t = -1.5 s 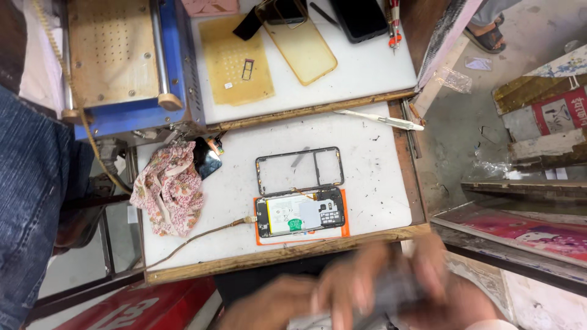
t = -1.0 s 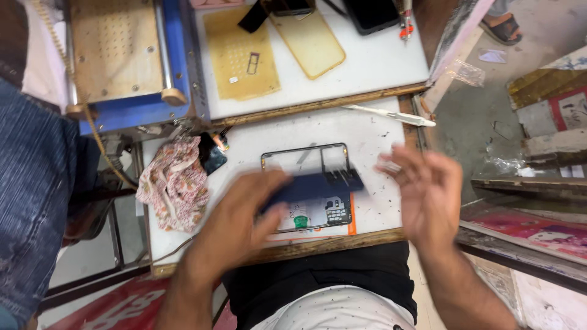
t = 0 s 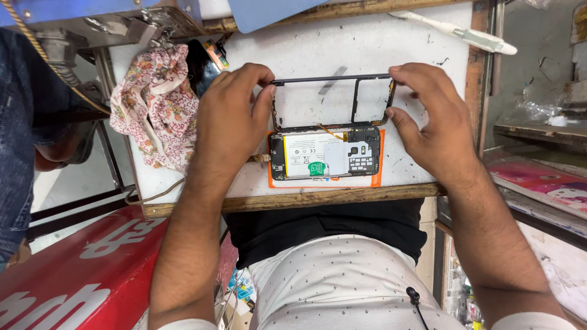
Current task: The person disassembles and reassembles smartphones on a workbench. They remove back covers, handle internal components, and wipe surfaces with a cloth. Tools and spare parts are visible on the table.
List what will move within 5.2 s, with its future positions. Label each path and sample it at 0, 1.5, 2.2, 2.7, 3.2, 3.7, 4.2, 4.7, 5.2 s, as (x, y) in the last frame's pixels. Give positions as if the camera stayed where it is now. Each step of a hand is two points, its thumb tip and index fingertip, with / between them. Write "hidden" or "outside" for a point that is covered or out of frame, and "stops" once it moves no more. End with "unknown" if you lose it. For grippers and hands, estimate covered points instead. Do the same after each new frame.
opened smartphone with loose screen: (325, 154) (322, 149) (319, 148) (322, 148) (320, 152) (321, 172) (335, 178) (352, 176) (330, 165)
braided charging cable: (170, 190) (161, 183) (154, 190) (165, 197) (166, 202) (125, 244) (147, 250) (189, 224) (187, 207)
left hand: (273, 91)/(266, 79) (257, 167)/(256, 142) (250, 158)/(259, 142) (260, 147)/(256, 127) (269, 139)/(263, 135) (296, 189)/(298, 169) (333, 195)/(338, 179) (330, 179)/(329, 145) (310, 184)/(309, 161)
right hand: (386, 110)/(393, 71) (286, 195)/(270, 142) (283, 178)/(267, 140) (283, 180)/(268, 152) (289, 191)/(287, 166) (336, 181)/(334, 175) (357, 192)/(358, 171) (393, 185)/(393, 162) (369, 173)/(359, 160)

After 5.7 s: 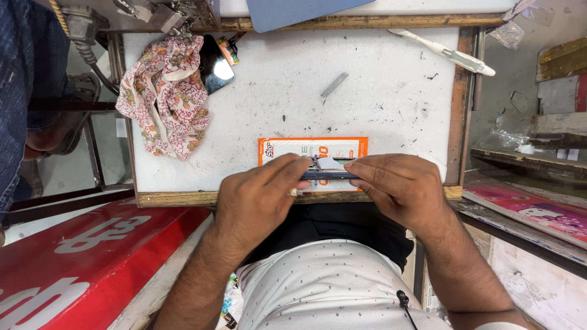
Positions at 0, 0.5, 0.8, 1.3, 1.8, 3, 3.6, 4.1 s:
opened smartphone with loose screen: (327, 171) (327, 169) (336, 168) (341, 164) (341, 176) (346, 180) (347, 166) (354, 155)
braided charging cable: (293, 192) (278, 201) (298, 214) (309, 204) (312, 209) (318, 226) (308, 210) (306, 187)
left hand: (302, 184)/(304, 162) (300, 181)/(303, 154) (308, 183)/(314, 159) (328, 179)/(329, 143) (309, 189)/(335, 164) (335, 203)/(337, 181) (344, 190)/(340, 143) (333, 161)/(325, 140)
right hand: (354, 182)/(349, 167) (354, 171)/(354, 155) (354, 186)/(364, 146) (357, 174)/(358, 151) (356, 185)/(357, 164) (351, 194)/(352, 171) (356, 175)/(357, 155) (365, 167)/(364, 145)

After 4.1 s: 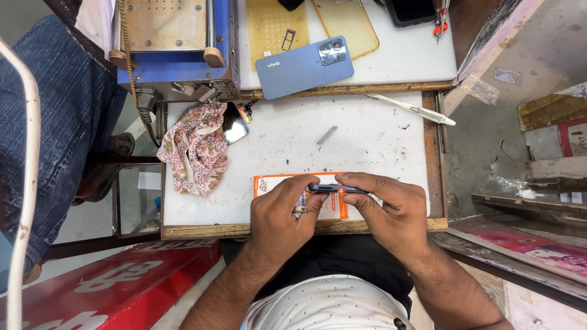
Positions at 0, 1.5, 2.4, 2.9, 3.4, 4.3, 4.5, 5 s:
opened smartphone with loose screen: (338, 188) (350, 162) (340, 158) (334, 161) (330, 149) (348, 154) (343, 176) (375, 167)
braided charging cable: (299, 210) (246, 174) stops
left hand: (322, 194)/(314, 177) (365, 205)/(328, 138) (356, 182)/(309, 145) (342, 172)/(301, 156) (349, 173)/(299, 139) (342, 192)/(326, 162) (318, 178)/(330, 174) (336, 185)/(329, 153)
right hand: (346, 196)/(344, 180) (355, 179)/(360, 138) (353, 180)/(354, 136) (361, 164)/(372, 148) (345, 169)/(359, 164) (365, 181)/(364, 173) (366, 183)/(363, 153) (387, 165)/(366, 164)

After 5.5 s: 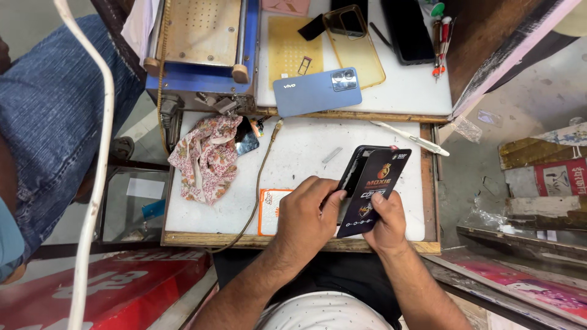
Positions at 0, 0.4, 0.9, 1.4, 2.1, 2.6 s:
opened smartphone with loose screen: (371, 190) (350, 200) (380, 172) (332, 191) (300, 181) (298, 184)
left hand: (343, 192)/(336, 187) (330, 181)/(328, 172) (332, 207)/(330, 202) (319, 175)/(333, 175) (262, 166)/(274, 152) (261, 169)/(277, 156)
right hand: (377, 198)/(359, 188) (354, 206)/(341, 201) (385, 177)/(370, 172) (336, 197)/(327, 199) (339, 217)/(335, 197) (340, 234)/(335, 193)

